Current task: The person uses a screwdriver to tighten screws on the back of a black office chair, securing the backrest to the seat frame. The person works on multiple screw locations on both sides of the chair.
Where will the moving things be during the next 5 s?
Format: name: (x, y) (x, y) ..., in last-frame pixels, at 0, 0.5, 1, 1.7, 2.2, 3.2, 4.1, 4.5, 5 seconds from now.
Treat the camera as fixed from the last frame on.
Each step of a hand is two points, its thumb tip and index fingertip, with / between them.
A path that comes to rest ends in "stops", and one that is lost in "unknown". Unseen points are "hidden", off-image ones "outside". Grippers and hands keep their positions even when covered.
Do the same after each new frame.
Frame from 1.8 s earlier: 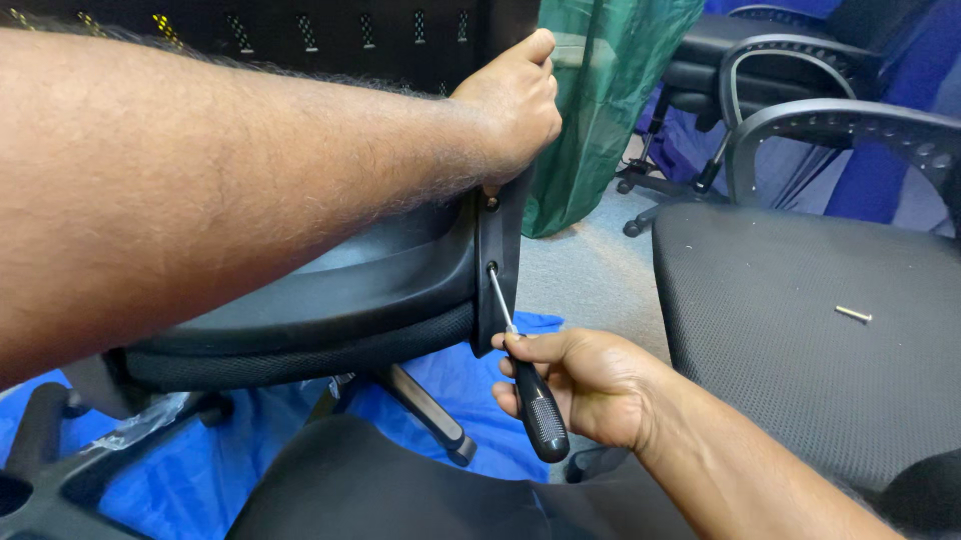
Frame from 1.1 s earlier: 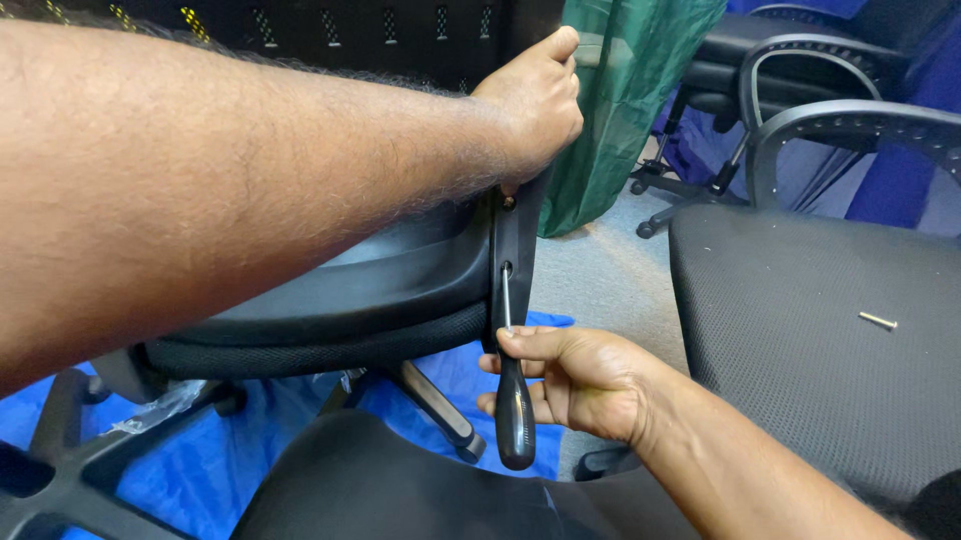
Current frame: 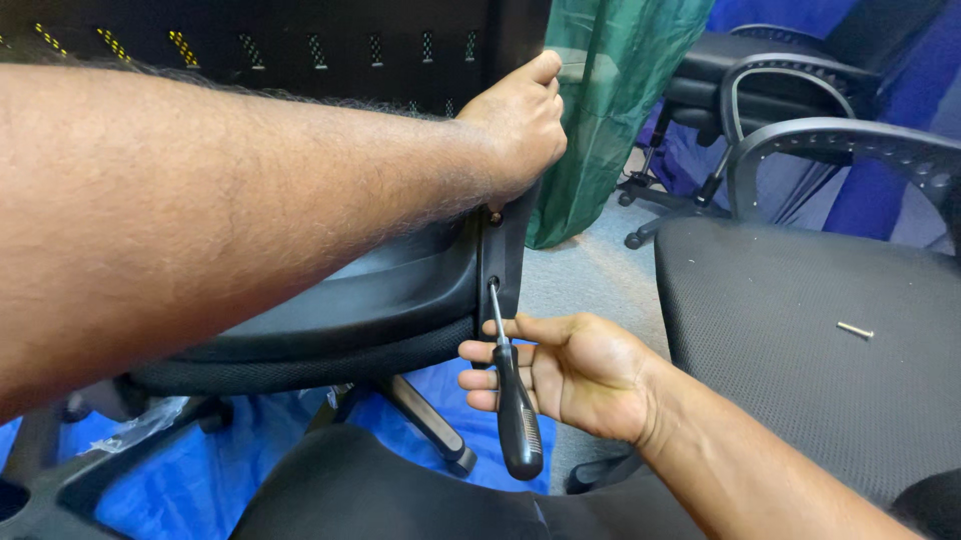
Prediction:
black-handled screwdriver: (512, 390) (501, 386) (517, 385) (523, 383) (559, 383) (336, 418) (360, 456) (365, 461) (379, 423)
black office chair with armrests: (308, 357) (310, 361) (314, 361) (317, 359) (310, 358) (334, 342) (380, 322) (371, 335) (366, 339)
black perforated chair backrest: (330, 52) (333, 59) (336, 63) (340, 62) (325, 43) (293, 88) (344, 87) (332, 100) (323, 120)
metal screw: hidden hidden hidden hidden hidden (135, 334) (284, 324) (274, 340) (262, 354)
left hand: (483, 200)/(508, 147) (484, 201)/(507, 149) (489, 191)/(511, 145) (489, 194)/(510, 147) (500, 201)/(519, 160) (163, 350)/(88, 326) (264, 338)/(227, 301) (262, 344)/(225, 315) (266, 352)/(238, 320)
right hand: (517, 314)/(490, 331) (482, 318)/(485, 338) (506, 309)/(482, 319) (508, 303)/(487, 314) (513, 301)/(517, 320) (346, 311)/(310, 352) (322, 418)/(324, 441) (349, 420)/(339, 439) (387, 410)/(351, 396)

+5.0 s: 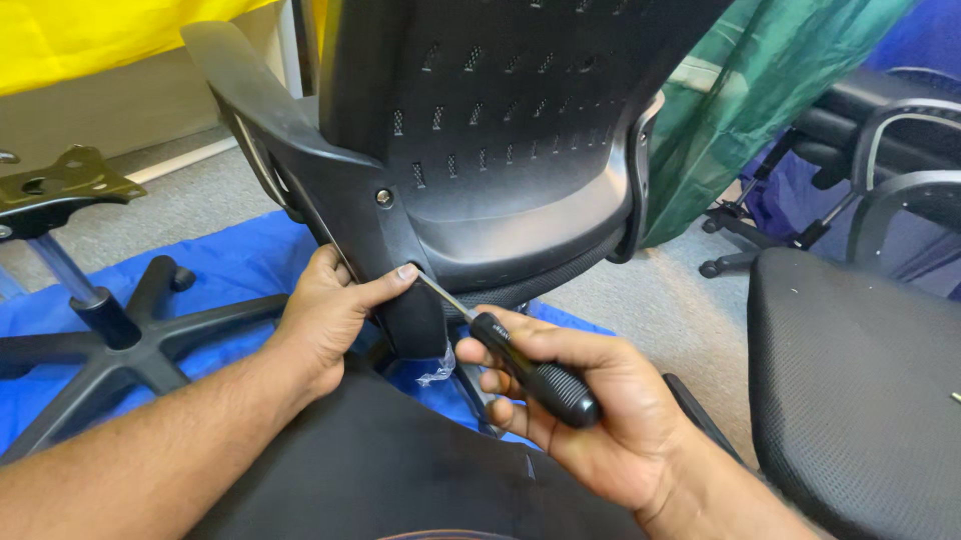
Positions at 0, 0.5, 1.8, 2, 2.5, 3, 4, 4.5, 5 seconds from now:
black-handled screwdriver: (514, 353) (480, 341) (487, 388) (487, 373) (487, 374) (467, 307) (459, 291) stops
black office chair with armrests: (488, 285) (492, 290) (486, 281) (489, 277) (491, 276) (490, 263) (488, 265) (490, 259) (483, 265)
left hand: (408, 271)/(378, 241) (393, 250)/(397, 259) (387, 191)/(363, 184) (388, 191)/(357, 178) (386, 190)/(354, 181) (377, 189)/(344, 163) (386, 195)/(351, 170) (380, 199)/(354, 172) (380, 197)/(358, 178)
right hand: (530, 340)/(487, 325) (493, 346)/(504, 332) (472, 312)/(447, 344) (467, 300)/(441, 331) (467, 319)/(447, 342) (452, 286)/(443, 272) (449, 321)/(444, 256) (458, 294)/(448, 262) (435, 307)/(439, 256)

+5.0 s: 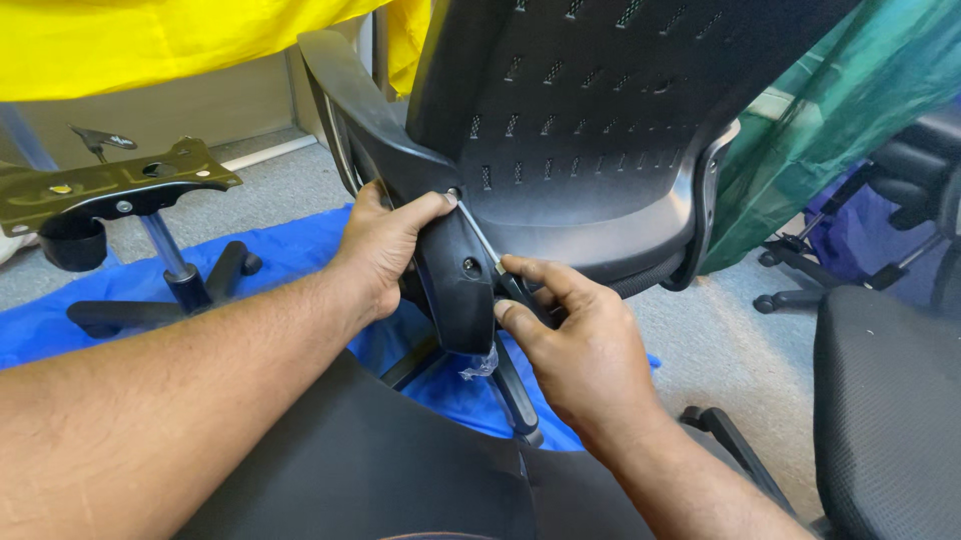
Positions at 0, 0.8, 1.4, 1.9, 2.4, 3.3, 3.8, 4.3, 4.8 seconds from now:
black-handled screwdriver: (518, 293) (524, 301) (535, 291) (526, 320) (547, 299) (608, 245) (578, 292) (558, 299) (550, 339)
black office chair with armrests: (541, 273) (545, 266) (541, 263) (536, 267) (522, 308) (533, 299) (519, 291) (508, 280) (544, 218)
black perforated chair backrest: (592, 84) (605, 78) (605, 71) (603, 77) (589, 71) (587, 77) (536, 55) (510, 110) (510, 110)
left hand: (452, 198)/(431, 178) (449, 179)/(435, 176) (443, 180)/(436, 180) (429, 175)/(434, 191) (423, 177)/(434, 203) (432, 182)/(441, 204) (430, 190)/(453, 212) (412, 184)/(431, 210) (425, 199)/(426, 221)
right hand: (496, 308)/(503, 259) (519, 268)/(501, 287) (529, 219)/(489, 259) (504, 239)/(476, 256) (479, 204)/(471, 236) (586, 128)/(643, 88) (531, 206)/(527, 190) (526, 215)/(510, 204) (530, 233)/(511, 237)

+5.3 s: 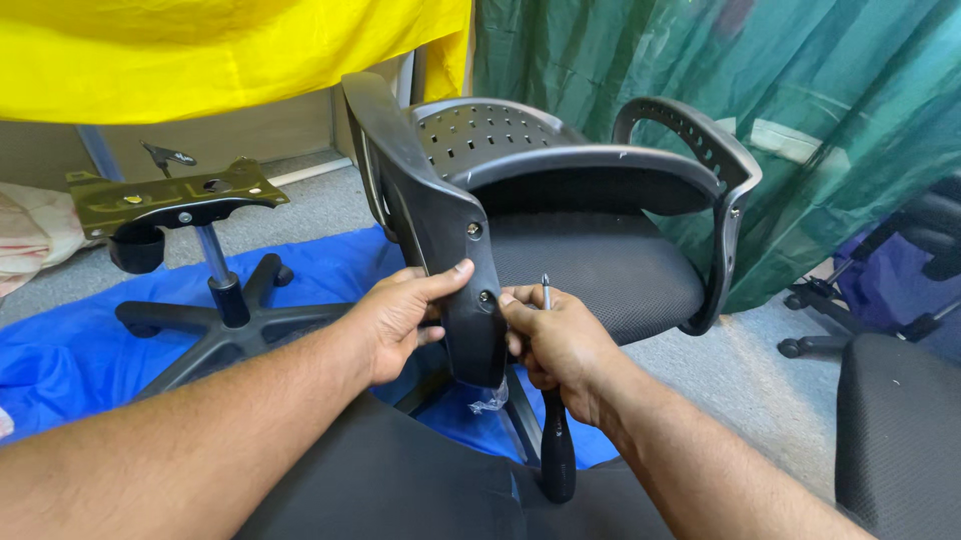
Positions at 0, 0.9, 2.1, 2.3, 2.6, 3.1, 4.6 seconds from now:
black-handled screwdriver: (553, 397) (558, 388) (519, 310) (531, 302) (593, 362) (594, 357) (505, 252)
black office chair with armrests: (563, 267) (566, 268) (567, 265) (568, 260) (561, 255) (548, 280) (586, 281)
metal screw: (483, 297) (494, 306) (496, 302) (497, 303) (548, 269) (540, 283) hidden
metal screw: (475, 228) (475, 228) (475, 228) (475, 228) (475, 228) (475, 228) (454, 247)
left hand: (465, 263)/(465, 276) (482, 295)/(473, 273) (482, 293)/(476, 275) (482, 293)/(476, 277) (480, 293)/(472, 281) (457, 308)/(456, 302) (413, 224)/(437, 231)
right hand: (506, 300)/(491, 310) (499, 315)/(515, 299) (505, 319)/(508, 303) (493, 319)/(501, 314) (546, 280)/(551, 280) (532, 294)/(538, 295) (463, 264)/(471, 250)

